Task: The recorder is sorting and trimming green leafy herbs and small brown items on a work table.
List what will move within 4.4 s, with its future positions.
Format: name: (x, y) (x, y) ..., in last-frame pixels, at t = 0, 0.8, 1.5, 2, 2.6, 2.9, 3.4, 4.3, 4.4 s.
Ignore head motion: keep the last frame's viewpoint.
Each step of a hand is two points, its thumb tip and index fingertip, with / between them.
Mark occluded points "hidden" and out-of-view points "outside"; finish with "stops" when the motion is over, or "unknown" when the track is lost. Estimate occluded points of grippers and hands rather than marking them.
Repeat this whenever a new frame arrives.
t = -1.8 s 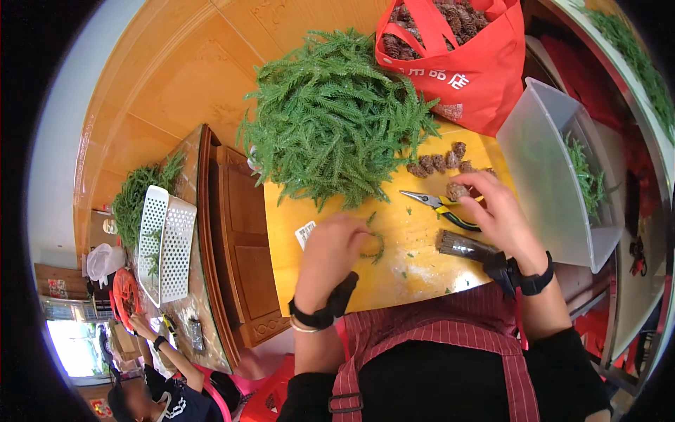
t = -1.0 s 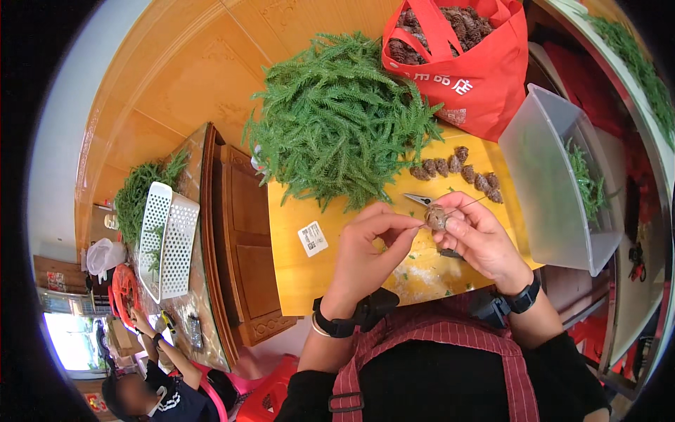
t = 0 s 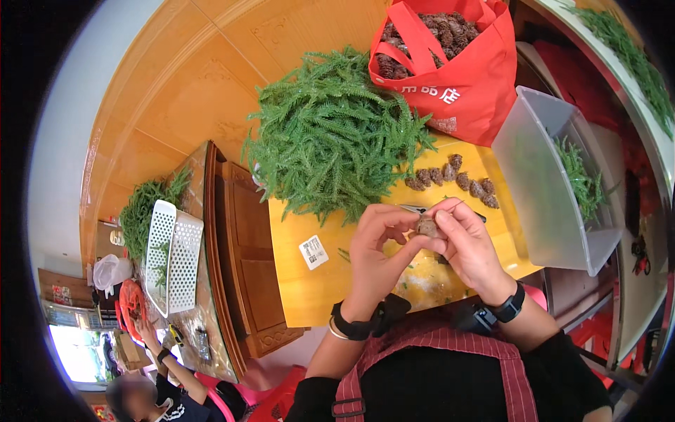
small brown pine cone: (427, 228) (424, 231) (427, 234) (426, 233) (426, 233) (426, 237) (427, 251) (431, 265) (432, 266)
thin brown wire: (424, 214) hidden hidden hidden hidden (451, 236) hidden hidden hidden
left hand: (421, 238)/(415, 214) (417, 236)/(417, 214) (408, 237)/(420, 207) (399, 226)/(412, 223) (407, 235)/(411, 229) (413, 239)/(409, 233) (415, 248)/(415, 241) (423, 259)/(421, 256) (422, 264)/(420, 253)
right hand: (444, 213)/(431, 210) (439, 229)/(436, 222) (439, 236)/(445, 229) (439, 240)/(443, 231) (440, 237)/(439, 230) (436, 240)/(437, 231) (439, 252)/(438, 243) (432, 279)/(426, 249) (434, 281)/(421, 247)

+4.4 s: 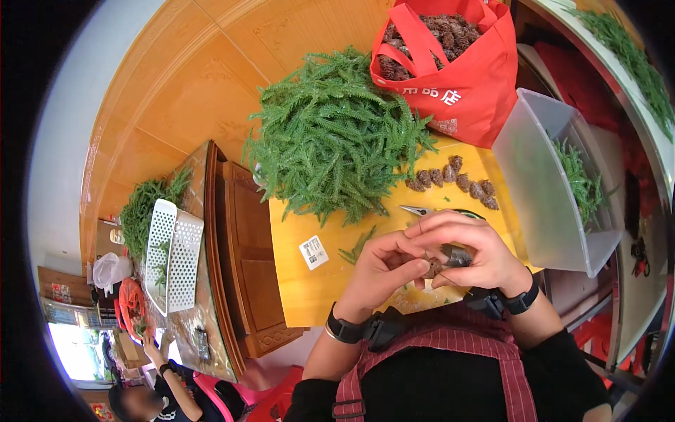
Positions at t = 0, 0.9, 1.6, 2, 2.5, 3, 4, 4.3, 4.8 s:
thin brown wire: hidden (438, 253) (436, 244) (433, 235) (444, 266) (437, 255) (440, 246) (441, 244) (435, 241)
left hand: (421, 265)/(420, 254) (417, 261)/(415, 252) (422, 258)/(424, 249) (415, 255)/(419, 247) (419, 256)/(423, 249) (425, 265)/(429, 255) (426, 263)/(427, 246) stops
right hand: (434, 282)/(420, 248) (442, 264)/(429, 247) (442, 231)/(449, 230) (441, 247)/(435, 220) (438, 276)/(428, 240) (438, 269)/(436, 249) (438, 259)/(446, 252) (442, 255)/(450, 248) (443, 249)/(449, 242)

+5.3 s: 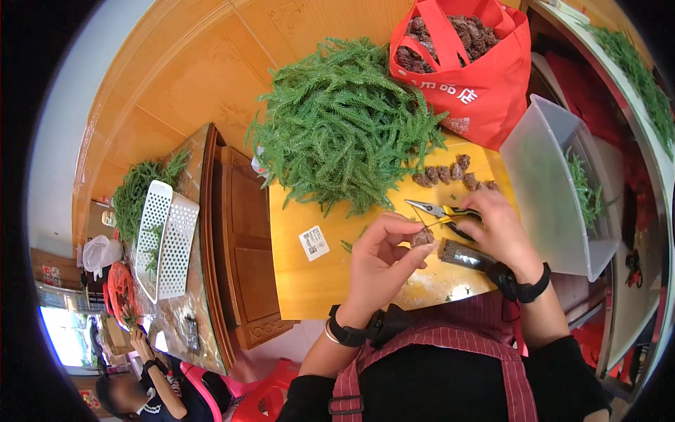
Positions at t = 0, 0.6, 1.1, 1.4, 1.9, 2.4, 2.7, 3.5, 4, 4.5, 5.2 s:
small brown pine cone: (422, 239) (409, 243) (397, 241) (402, 243) (405, 244) (402, 248) (403, 243) (401, 226) (396, 220) (378, 224) (400, 250)
thin brown wire: (426, 226) (412, 228) (404, 225) (407, 224) (411, 222) (411, 224) (409, 220) (414, 208) (407, 203) (385, 207) (407, 232)
yellow and black needle-nose pliers: (446, 214) (446, 214) (479, 234) (472, 247) (472, 247) (478, 246) (474, 246) (469, 242) (456, 246) (459, 208) (450, 210)
left hand: (427, 248)/(418, 227) (413, 255)/(405, 229) (397, 251)/(392, 227) (404, 252)/(398, 226) (406, 255)/(400, 226) (394, 233)/(409, 220) (390, 237)/(398, 225) (398, 232)/(398, 213) (398, 234)/(387, 222) (380, 228)/(371, 201) (401, 260)/(391, 239)
right hand: (467, 225)/(470, 207) (468, 231)/(468, 218) (492, 256)/(498, 255) (483, 275)/(495, 260) (479, 275)/(492, 261) (473, 276)/(503, 256) (467, 278)/(498, 258) (464, 272)/(485, 258) (457, 274)/(477, 269) (474, 227)/(484, 221) (407, 249)/(395, 236)

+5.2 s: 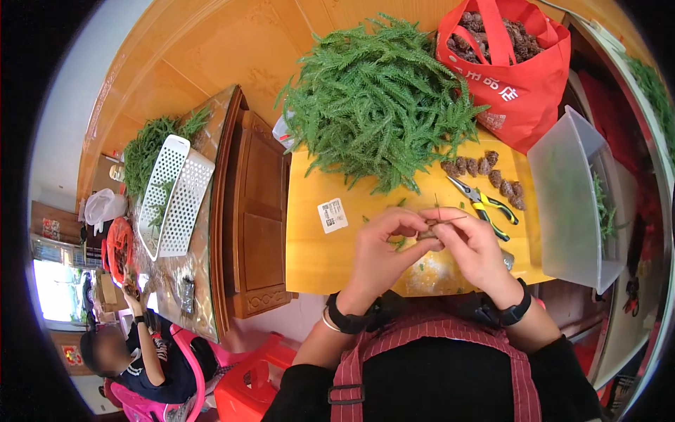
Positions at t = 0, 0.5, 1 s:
small looped green sprig: (397, 238) (392, 231) (421, 218)
left hand: (428, 242)/(421, 219) (383, 231)/(372, 221) (412, 229)/(406, 216)

